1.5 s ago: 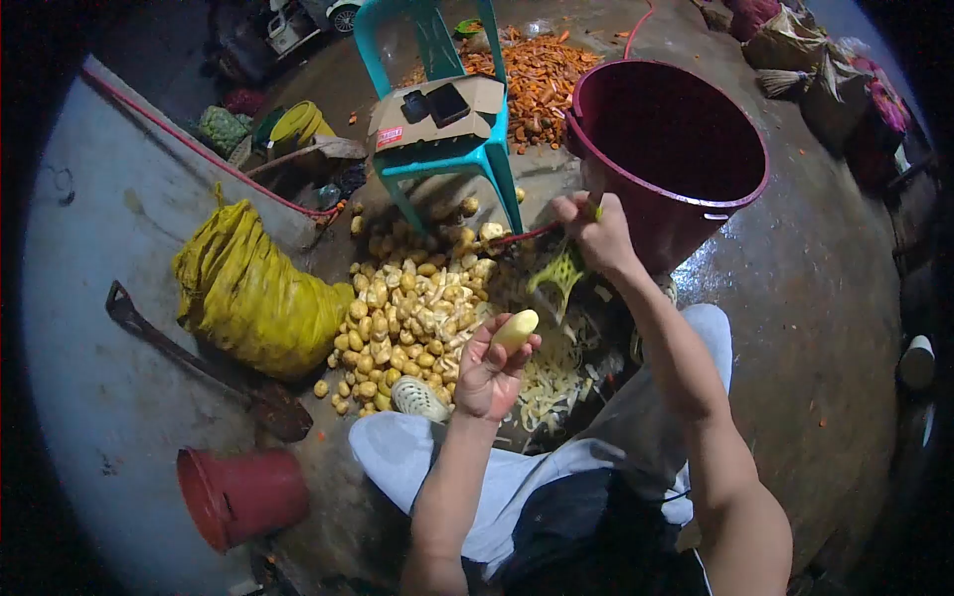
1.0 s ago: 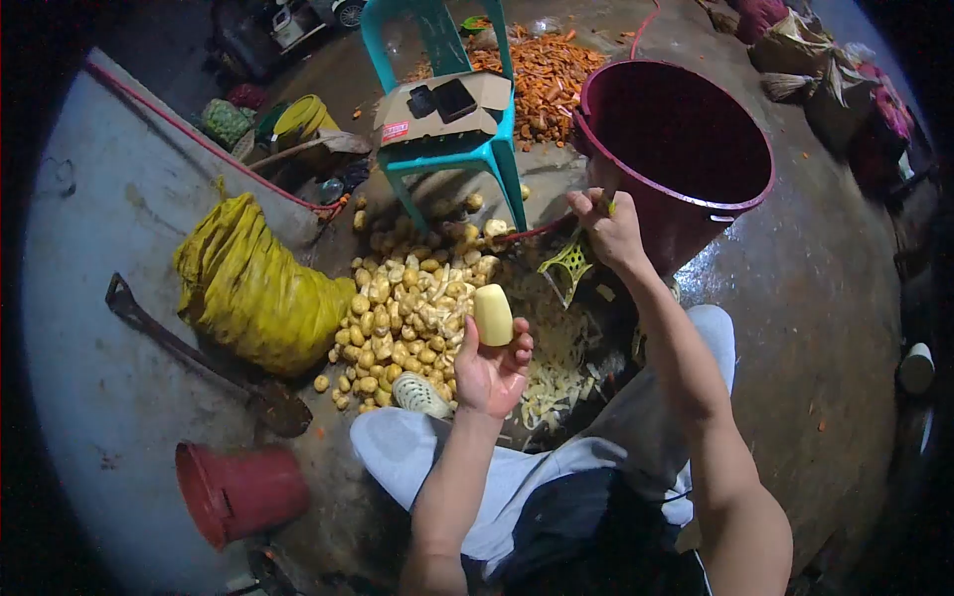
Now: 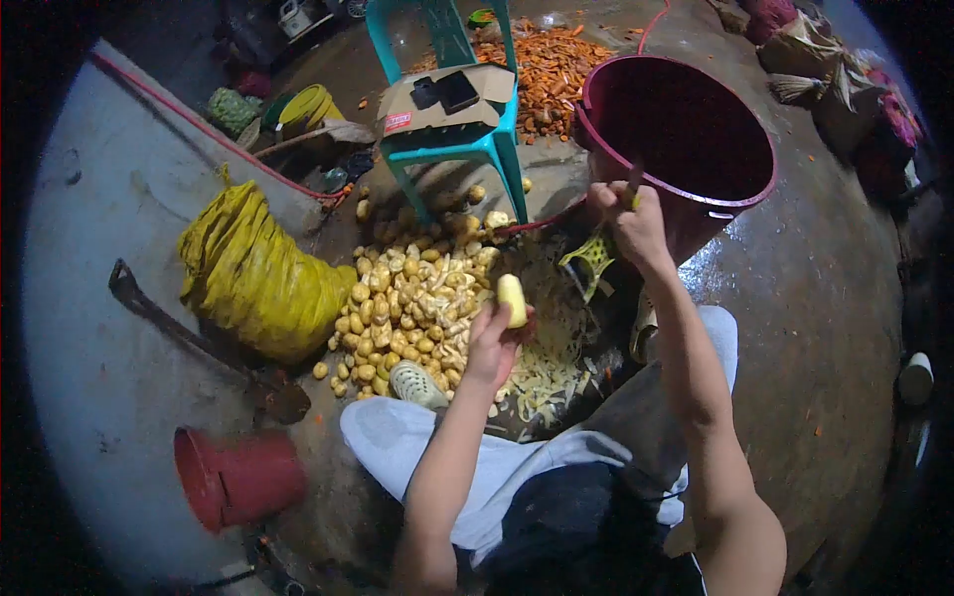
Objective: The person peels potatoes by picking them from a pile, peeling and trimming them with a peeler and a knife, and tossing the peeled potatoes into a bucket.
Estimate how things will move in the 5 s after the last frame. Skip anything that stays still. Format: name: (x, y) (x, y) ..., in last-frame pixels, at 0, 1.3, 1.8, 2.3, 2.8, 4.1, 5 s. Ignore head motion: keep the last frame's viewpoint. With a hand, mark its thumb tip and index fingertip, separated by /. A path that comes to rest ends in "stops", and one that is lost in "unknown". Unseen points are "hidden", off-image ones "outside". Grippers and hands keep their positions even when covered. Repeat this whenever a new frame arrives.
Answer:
large potato: hidden hidden hidden hidden hidden (399, 398) (395, 361)
green Y-shaped peeler: (589, 261) (612, 299) (594, 318) (593, 328) (579, 310) (549, 326) (547, 352)
green-handled knife: (635, 185) (627, 225) (585, 240) (580, 243) (571, 263) (544, 291) (546, 301)
left hand: (499, 302)/(513, 290) (504, 397)/(506, 404) (521, 386)/(522, 390) (519, 408)/(520, 414) (420, 398)/(423, 397) (390, 391)/(391, 397) (379, 367)/(393, 352)
right hand: (595, 187)/(604, 211) (598, 228)/(622, 245) (572, 253)/(589, 250) (573, 254)/(580, 249) (564, 270)/(576, 267) (545, 299)/(547, 286) (553, 305)/(548, 294)

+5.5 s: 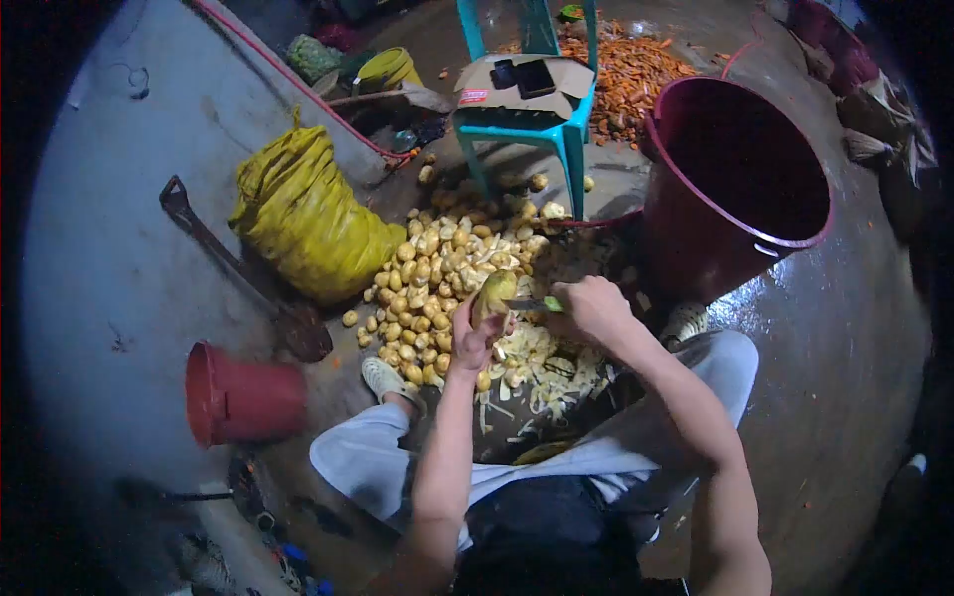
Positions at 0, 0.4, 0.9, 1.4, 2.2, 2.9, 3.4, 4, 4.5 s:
large potato: (493, 298) (518, 300) (524, 305) (498, 309) (499, 303) (502, 308) (462, 307) (473, 320) (482, 324)
green Y-shaped peeler: (562, 359) (563, 356) (565, 353) (566, 350) (540, 356) (548, 359) (556, 357) (567, 355) hidden
green-handled knife: (540, 304) (549, 306) (569, 283) (567, 287) (538, 309) (543, 307) (548, 285) (514, 299) (528, 317)
left hand: (491, 318)/(499, 293) (527, 331)/(518, 286) (522, 338)/(528, 293) (511, 336)/(491, 281) (490, 327)/(487, 292) (480, 335)/(494, 289) (429, 322)/(461, 271) (468, 355)/(476, 294) (473, 334)/(483, 302)
right hand: (556, 312)/(562, 299) (566, 311)/(564, 303) (575, 303)/(581, 298) (565, 311)/(576, 300) (539, 327)/(542, 315) (547, 318)/(561, 312) (544, 306)/(567, 284) (528, 325)/(520, 307) (525, 334)/(538, 318)

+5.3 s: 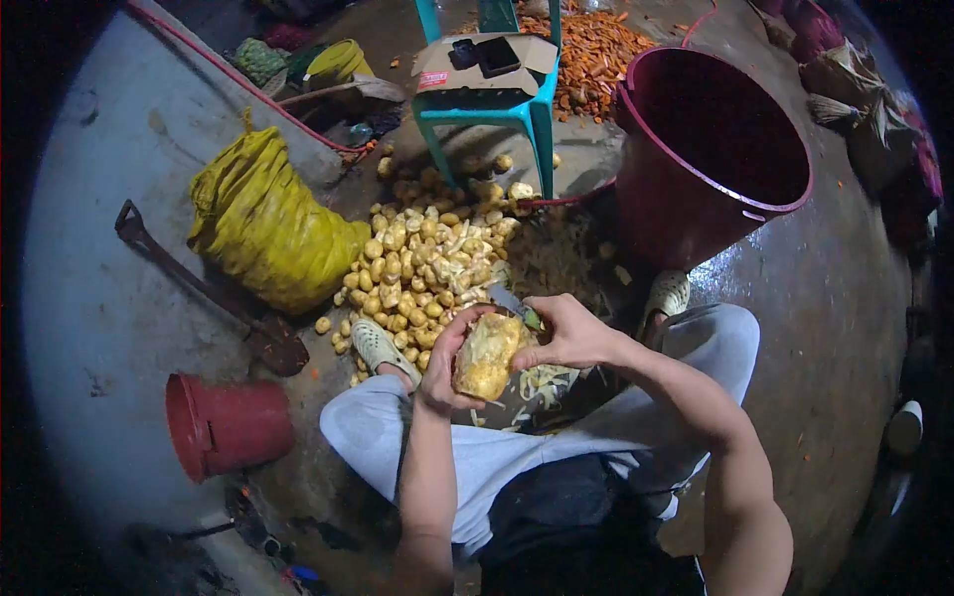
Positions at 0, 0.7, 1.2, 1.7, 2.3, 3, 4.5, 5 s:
large potato: (487, 356) (484, 358) (485, 339) (490, 332) (479, 322) (483, 319) (483, 334) (486, 330)
green-handled knife: (519, 308) (516, 325) (514, 327) (512, 313) (513, 334) (506, 345) (511, 318) (513, 319)
left hand: (487, 407)/(492, 307) (478, 398)/(487, 308) (496, 389)/(484, 292) (500, 378)/(480, 286) (501, 367)/(462, 279) (503, 365)/(466, 281) (487, 386)/(473, 288) (493, 382)/(473, 286)
right hand: (512, 366)/(518, 326) (506, 371)/(519, 340) (504, 384)/(529, 339) (509, 386)/(534, 322) (498, 360)/(538, 336) (500, 356)/(538, 339) (503, 391)/(534, 332) (503, 392)/(527, 327)

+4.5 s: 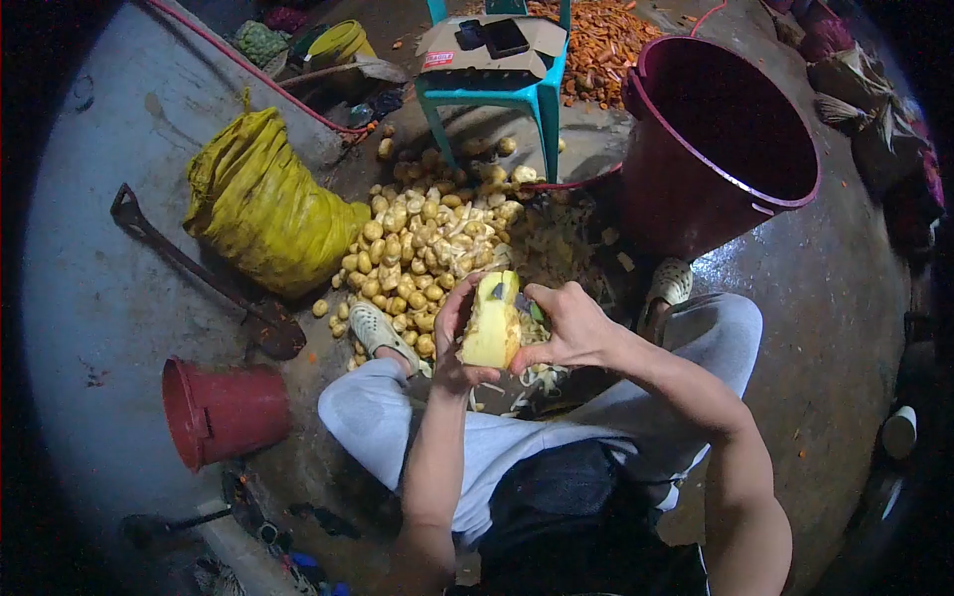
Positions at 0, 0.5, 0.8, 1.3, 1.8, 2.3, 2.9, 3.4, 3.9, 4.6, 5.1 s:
green-handled knife: (520, 302) (522, 304) (519, 316) (532, 268) (525, 283) (525, 297) (521, 289) (517, 322) (529, 273) (527, 287) (520, 300)
left hand: (496, 374)/(482, 271) (503, 370)/(481, 269) (497, 367)/(466, 267) (478, 341)/(483, 276) (485, 379)/(488, 274) (482, 387)/(489, 280) (494, 380)/(485, 275) (488, 369)/(468, 271) (491, 352)/(473, 269) (490, 387)/(496, 274) (492, 377)/(471, 273)
right hand: (512, 379)/(543, 318) (512, 380)/(536, 312) (505, 364)/(536, 315) (517, 299)/(539, 290) (513, 368)/(538, 302) (512, 370)/(542, 316) (515, 384)/(551, 307) (501, 366)/(543, 323) (516, 343)/(538, 282) (520, 380)/(542, 312) (513, 385)/(547, 313)

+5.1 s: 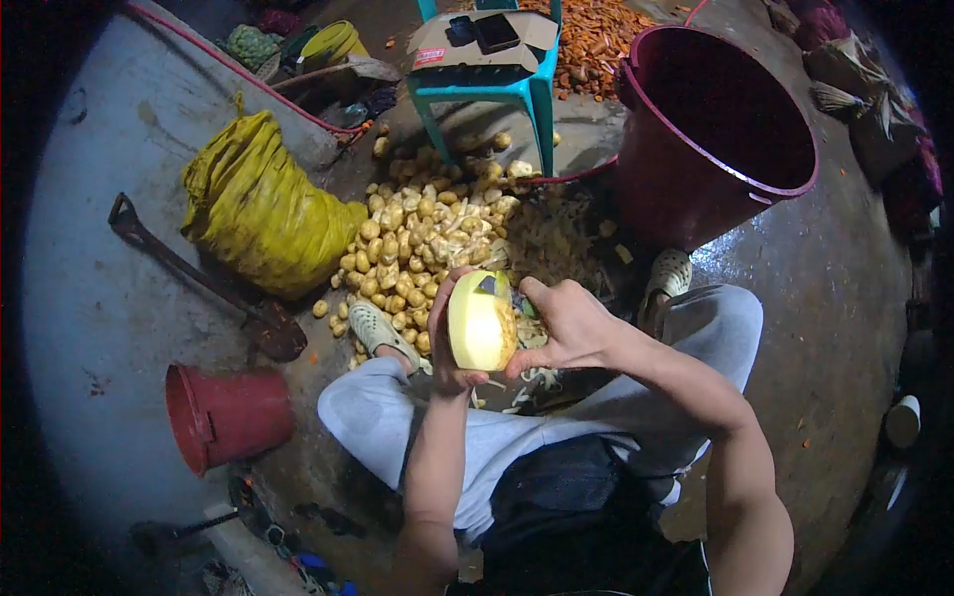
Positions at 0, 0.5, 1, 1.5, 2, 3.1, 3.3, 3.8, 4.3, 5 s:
large potato: (481, 320) (476, 307) (469, 298) (486, 319) (482, 317) (477, 306) (476, 301) (481, 308) (495, 320) (485, 304)
green-handled knife: (513, 297) (514, 315) (520, 273) (521, 276) (520, 301) (513, 311) (511, 324) (523, 266) (524, 275) (515, 300)
left hand: (485, 375)/(464, 270) (496, 358)/(448, 261) (471, 342)/(448, 261) (477, 367)/(486, 262) (477, 372)/(476, 266) (489, 356)/(458, 261) (495, 347)/(447, 259) (481, 353)/(474, 259) (490, 374)/(495, 267) (500, 368)/(466, 259)
right hand: (507, 382)/(542, 308) (501, 359)/(540, 314) (511, 296)/(528, 292) (508, 358)/(520, 291) (503, 356)/(532, 316) (502, 357)/(534, 312) (504, 345)/(536, 313) (507, 333)/(539, 286) (507, 360)/(534, 297) (501, 368)/(538, 311)

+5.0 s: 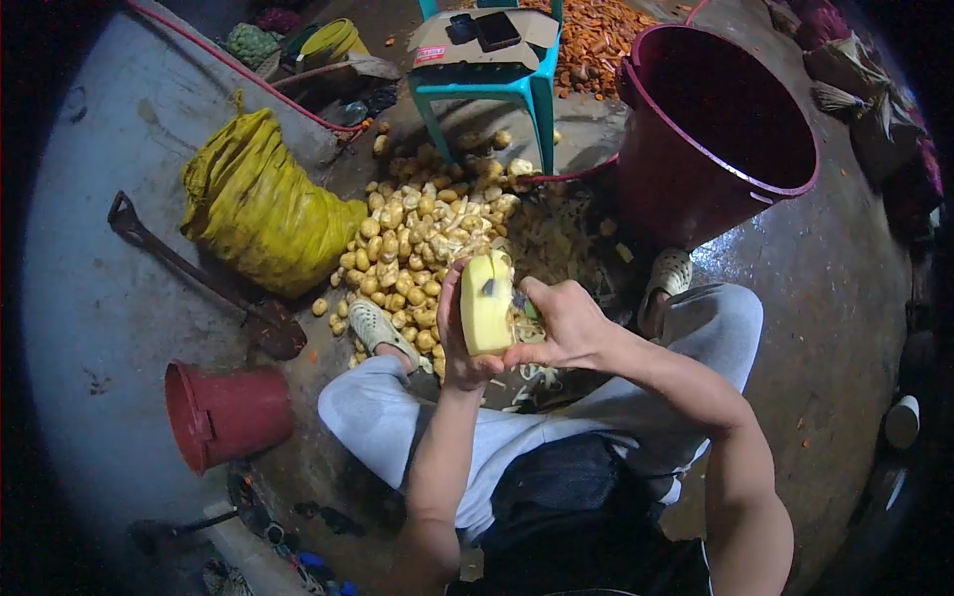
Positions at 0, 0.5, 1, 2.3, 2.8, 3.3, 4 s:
green-handled knife: (516, 298) (522, 312) (517, 267) (516, 279) (511, 318) (527, 245) (522, 274)
left hand: (501, 367)/(467, 257) (495, 345)/(468, 256) (480, 350)/(480, 256) (500, 359)/(471, 256) (494, 358)/(461, 255) (479, 345)/(463, 251) (481, 371)/(488, 261)
right hand: (502, 367)/(539, 310) (504, 343)/(530, 312) (506, 366)/(534, 284) (505, 366)/(544, 294) (499, 357)/(532, 322) (535, 254)/(544, 287) (510, 364)/(535, 301)

